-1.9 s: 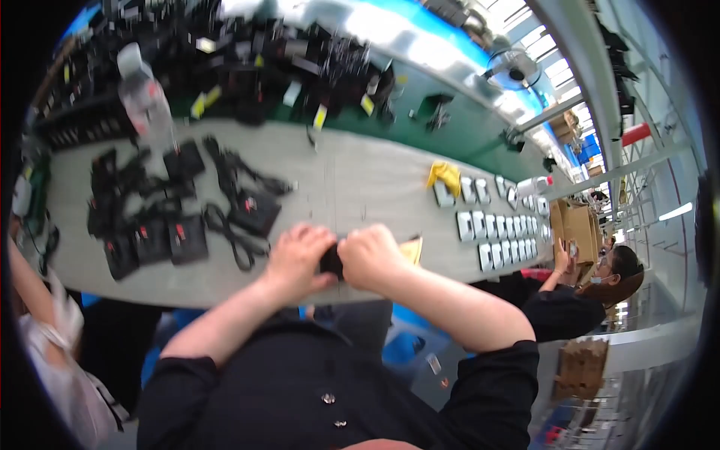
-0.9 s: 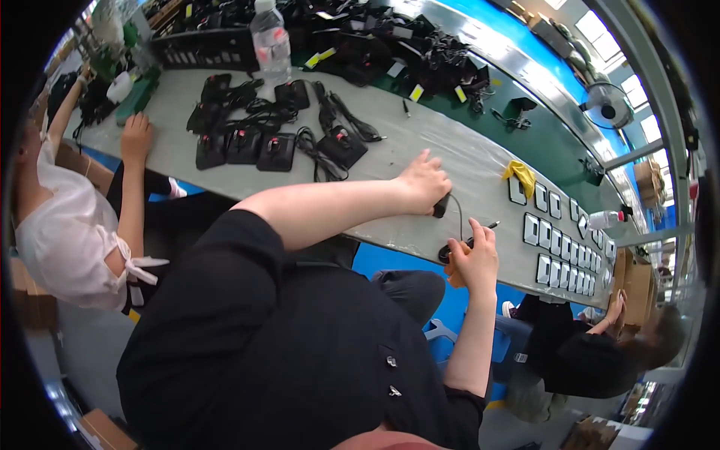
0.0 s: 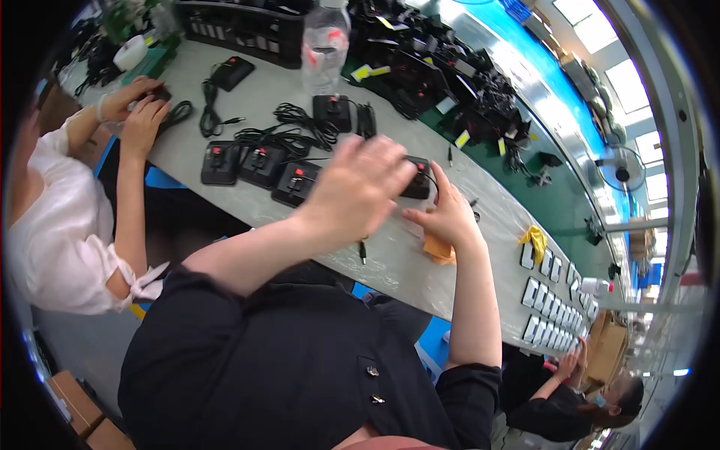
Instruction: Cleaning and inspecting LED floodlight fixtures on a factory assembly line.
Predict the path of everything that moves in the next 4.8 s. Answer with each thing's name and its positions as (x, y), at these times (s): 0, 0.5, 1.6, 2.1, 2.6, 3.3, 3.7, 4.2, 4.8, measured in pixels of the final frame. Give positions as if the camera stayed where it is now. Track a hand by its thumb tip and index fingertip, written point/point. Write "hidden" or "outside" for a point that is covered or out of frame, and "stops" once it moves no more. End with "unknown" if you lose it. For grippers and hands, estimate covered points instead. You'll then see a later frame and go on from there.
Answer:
black LED floodlight with cable: (414, 178) (397, 171) (304, 132) (295, 124) (288, 122) (298, 118) stops
orange cleaning cloth: (439, 247) (425, 235) (346, 192) (335, 185) (324, 185) (436, 315) (445, 342) (502, 337) (454, 286)
black LED floodlight with cable: hidden hidden hidden hidden hidden hidden hidden (440, 239) (424, 281)
black LED floodlight with cable: (332, 112) (318, 110) (268, 88) (258, 86) (257, 83) (257, 83) (257, 83) hidden hidden
black LED floodlight with cable: (372, 186) (372, 186) (279, 149) (266, 140) (260, 138) stops
left hand: (386, 206)/(410, 166) (344, 153)/(341, 122) (262, 88)/(268, 88) (241, 75)/(253, 72) (183, 134)/(157, 116) outside unknown
right hand: (406, 216)/(435, 166) (384, 207)/(410, 155) (297, 170)/(327, 114) (285, 161)/(318, 107) (274, 157)/(307, 104) (453, 296)/(465, 276) (464, 324)/(480, 305) (526, 328)/(541, 312) (467, 283)/(486, 282)

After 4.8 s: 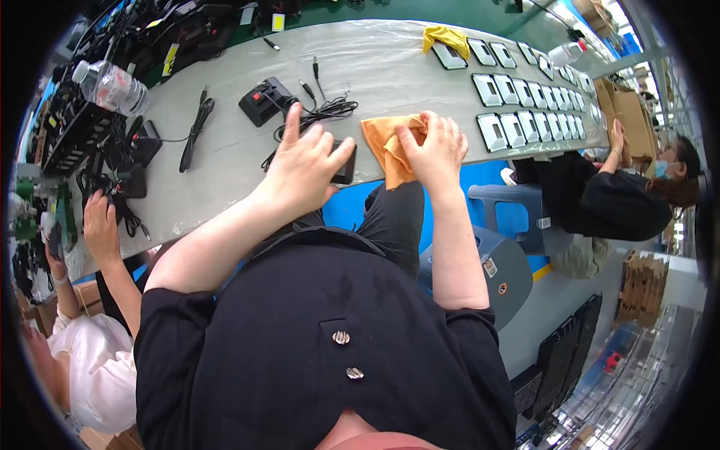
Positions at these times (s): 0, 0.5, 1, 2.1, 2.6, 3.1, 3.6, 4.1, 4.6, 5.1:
orange cleaning cloth: (391, 143) (398, 192) (245, 157) (368, 147) (337, 159) (364, 149) (301, 176) (289, 186) (307, 211) (290, 177)
black LED floodlight with cable: (340, 161) (265, 118) (222, 129) (269, 184) (250, 177) (267, 161) (266, 168) (256, 166) (248, 171) (239, 173)
left hand: (333, 184)/(348, 141) (201, 120)/(276, 90) (212, 188)/(222, 89) (208, 186)/(289, 135) (190, 180)/(256, 136) (210, 151)/(281, 131) (232, 186)/(261, 129) (226, 184)/(247, 127) (195, 188)/(241, 132) (203, 203)/(238, 124)
right hand: (399, 130)/(424, 116) (416, 158)/(412, 132) (247, 208)/(227, 176) (419, 124)/(377, 86) (357, 151)/(337, 135) (371, 140)/(372, 110) (310, 182)/(272, 149) (294, 206)/(266, 188) (317, 235)/(289, 216) (298, 191)/(264, 168)

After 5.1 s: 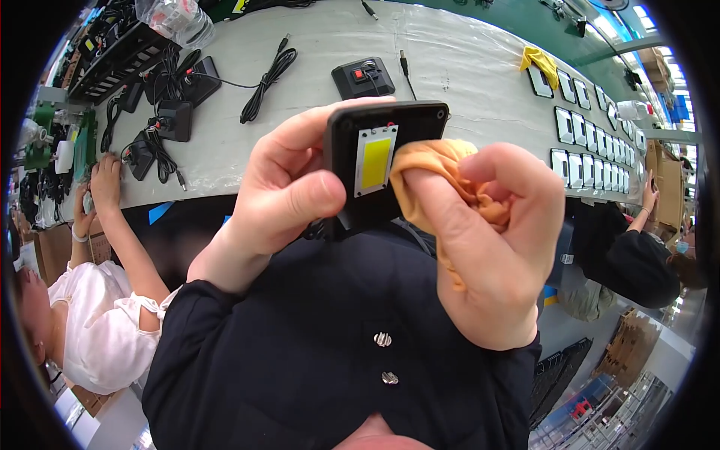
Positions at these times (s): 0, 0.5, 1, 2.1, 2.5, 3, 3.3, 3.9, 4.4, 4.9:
orange cleaning cloth: (439, 186) (431, 164) (406, 188) (529, 279) (541, 291) (546, 261) (543, 192) (530, 159) (518, 158) (510, 169)
black LED floodlight with cable: (380, 161) (380, 159) (368, 136) (567, 239) (574, 265) (571, 216) (512, 151) (441, 147) stops
black LED floodlight with cable: (362, 79) (362, 79) (362, 79) (362, 38) (369, 27) stops
silver reflector cover with black rim: (559, 166) (559, 166) (559, 166) (559, 166) (559, 166) (500, 150) (442, 143) (425, 140) hidden hidden
left hand: (332, 190)/(376, 95) (338, 194)/(371, 93) (316, 138)/(358, 80) (390, 91)/(389, 57) (542, 187)/(561, 136) (484, 166)/(503, 119) (414, 164)/(433, 105) (420, 163)/(440, 94) (418, 164)/(445, 113) (418, 162)/(441, 121)
right hand: (433, 199)/(420, 168) (432, 180)/(416, 153) (417, 215)/(392, 186) (557, 256)/(553, 248) (569, 281)/(566, 265) (574, 238)/(574, 219) (525, 174)/(537, 152) (453, 158)/(467, 154) (443, 158)/(457, 150) (443, 154)/(454, 137)

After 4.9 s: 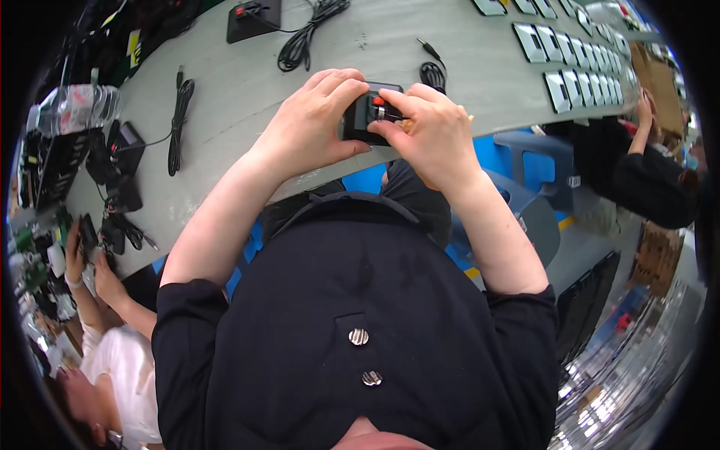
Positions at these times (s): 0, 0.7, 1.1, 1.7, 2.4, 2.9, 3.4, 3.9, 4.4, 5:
orange cleaning cloth: (468, 117) (447, 179) (376, 183) (408, 196) (420, 204) (474, 206) (470, 196) (464, 189) (162, 155) (219, 204)
black LED floodlight with cable: (372, 114) (207, 186) (152, 202) stops
black LED floodlight with cable: (253, 19) (253, 19) (253, 19) (253, 19) (253, 19) (299, 26) (307, 10) (269, 9) (173, 107) (204, 121)
black LED floodlight with cable: (124, 192) (124, 192) (124, 192) (128, 207) (105, 221) stops
left hand: (358, 142)/(365, 89) (221, 209)/(190, 171) (146, 223)/(116, 206) (138, 210)/(123, 196) (240, 63)/(223, 19) (286, 42)/(291, 19) (307, 26)/outside (173, 60)/outside (175, 259)/(147, 49) (191, 279)/(170, 52)
right hand: (380, 125)/(388, 101) (436, 136)/(446, 83) (350, 145)/(330, 91) (387, 157)/(374, 114) (407, 165)/(406, 137) (497, 163)/(483, 164) (515, 148)/(488, 152) (496, 173)/(500, 144) (169, 172)/(114, 137) (210, 174)/(161, 156)

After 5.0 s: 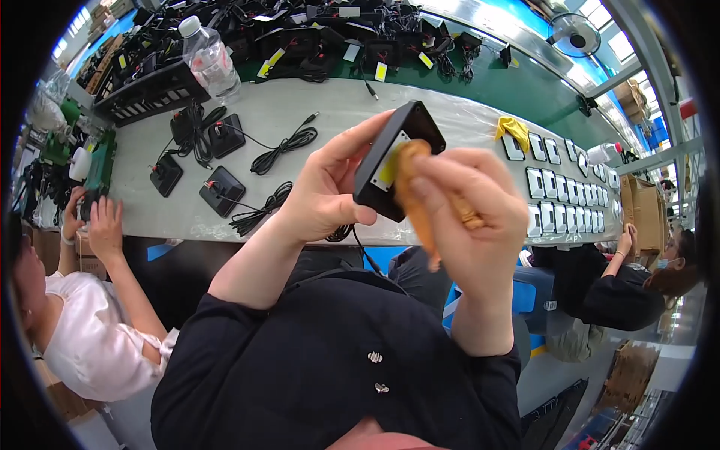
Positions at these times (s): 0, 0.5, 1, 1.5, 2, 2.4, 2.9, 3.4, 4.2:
orange cleaning cloth: (419, 197) (395, 165) (455, 225) (380, 215) (416, 250) (417, 237) (405, 219) (337, 151) (452, 239)
black LED floodlight with cable: (398, 160) (381, 152) (346, 159) (369, 170) (318, 145) (288, 146) (326, 154) (332, 149) (284, 172)
left hand: (373, 226)/(386, 109) (352, 230)/(370, 107) (228, 203)/(373, 116) (327, 250)/(360, 116) (251, 218)/(334, 97) (189, 226)/(309, 101) (252, 233)/(321, 98) (294, 236)/(318, 98) (192, 254)/(315, 111)
right hand: (415, 184)/(411, 161) (391, 184)/(385, 160) (465, 223)/(480, 193) (380, 216)/(369, 187) (426, 251)/(426, 217) (426, 239)/(427, 209) (416, 226)/(420, 185) (352, 200)/(330, 158) (462, 239)/(477, 206)

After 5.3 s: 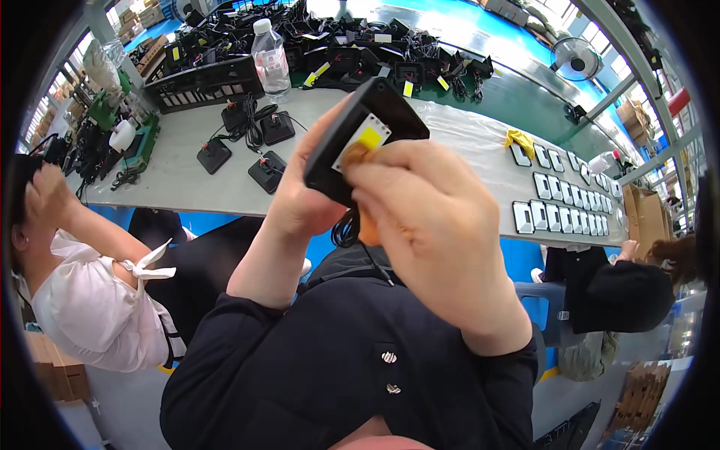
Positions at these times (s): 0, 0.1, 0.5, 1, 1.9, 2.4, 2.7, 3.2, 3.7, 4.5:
orange cleaning cloth: (364, 191) (371, 224) (466, 261) (475, 263) (448, 164) (479, 194) (481, 199) (416, 122) (482, 171) (486, 223)
black LED floodlight with cable: (364, 139) (354, 153) (342, 154) (355, 157) (430, 143) (399, 115) (396, 115) (400, 119) (351, 109) (424, 166)
left hand: (330, 210)/(360, 101) (291, 216)/(358, 100) (225, 205)/(378, 97) (249, 207)/(391, 101) (418, 183)/(415, 103) (348, 108)/(403, 90) (332, 104)/(404, 88) (382, 142)/(394, 93) (246, 156)/(362, 76) (422, 187)/(431, 127)
right hand: (383, 192)/(370, 168) (388, 230)/(377, 203) (474, 259)/(480, 240) (484, 259)/(490, 241) (449, 157)/(445, 141) (488, 196)/(490, 178) (491, 198)/(492, 183) (417, 136)/(414, 119) (496, 169)/(499, 154) (495, 200)/(494, 195)

